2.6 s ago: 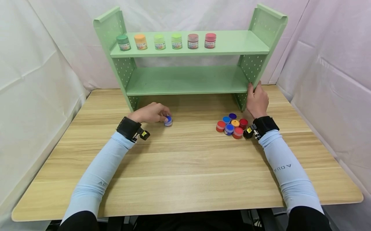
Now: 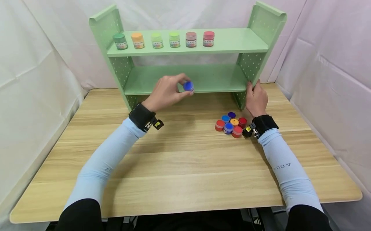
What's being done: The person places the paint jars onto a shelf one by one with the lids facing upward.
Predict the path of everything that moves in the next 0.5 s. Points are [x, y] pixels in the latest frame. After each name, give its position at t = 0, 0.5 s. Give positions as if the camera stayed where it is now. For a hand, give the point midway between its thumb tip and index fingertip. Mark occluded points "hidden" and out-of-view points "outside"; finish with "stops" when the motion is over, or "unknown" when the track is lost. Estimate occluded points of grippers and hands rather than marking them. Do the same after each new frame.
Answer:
periwinkle blue paint jar: [188, 87] [212, 54]
left hand: [191, 88] [216, 54]

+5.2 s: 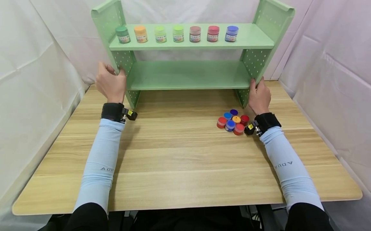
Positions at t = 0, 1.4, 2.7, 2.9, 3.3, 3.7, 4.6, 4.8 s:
left hand: [115, 67] [122, 73] stops
right hand: [255, 78] [253, 79] [244, 119] [246, 118] [248, 115] [244, 111] stops

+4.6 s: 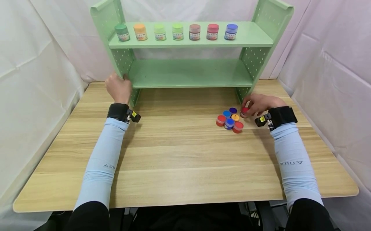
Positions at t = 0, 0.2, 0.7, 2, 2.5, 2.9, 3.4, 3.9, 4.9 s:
dark red paint jar: [244, 112] [244, 112] [244, 111] [246, 90] [246, 75] [241, 72] stops
right hand: [244, 111] [244, 112] [244, 111] [247, 89] [245, 76] [242, 75] [242, 74] [242, 73] [241, 70]

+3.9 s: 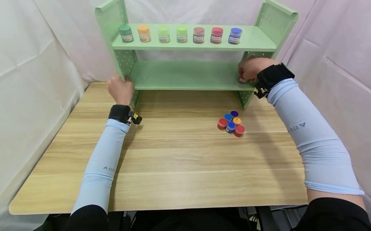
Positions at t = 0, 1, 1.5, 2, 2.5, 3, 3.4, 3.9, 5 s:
right hand: [245, 77] [244, 74] [236, 75] [228, 101] [231, 108] [233, 113] [232, 114] [235, 111] [235, 110]

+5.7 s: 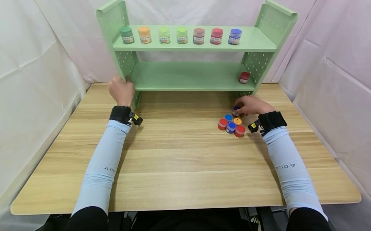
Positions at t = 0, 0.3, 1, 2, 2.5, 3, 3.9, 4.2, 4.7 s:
dark violet paint jar: [236, 112] [236, 111] [239, 107] [237, 86] [231, 78] stops
right hand: [234, 111] [235, 112] [238, 107] [237, 86] [230, 78] [230, 78] [227, 71] [230, 80] [237, 116]

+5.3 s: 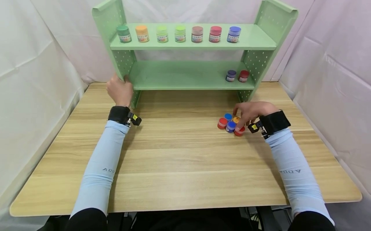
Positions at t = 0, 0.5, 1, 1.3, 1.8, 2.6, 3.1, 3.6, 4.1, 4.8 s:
bright red paint jar: [239, 131] [242, 130] [247, 123] [242, 115] [239, 112] [238, 112] [237, 106] [233, 99] [226, 77] [216, 75]
right hand: [236, 121] [237, 122] [245, 119] [243, 117] [239, 111] [238, 112] [236, 106] [233, 97] [227, 76] [214, 73]

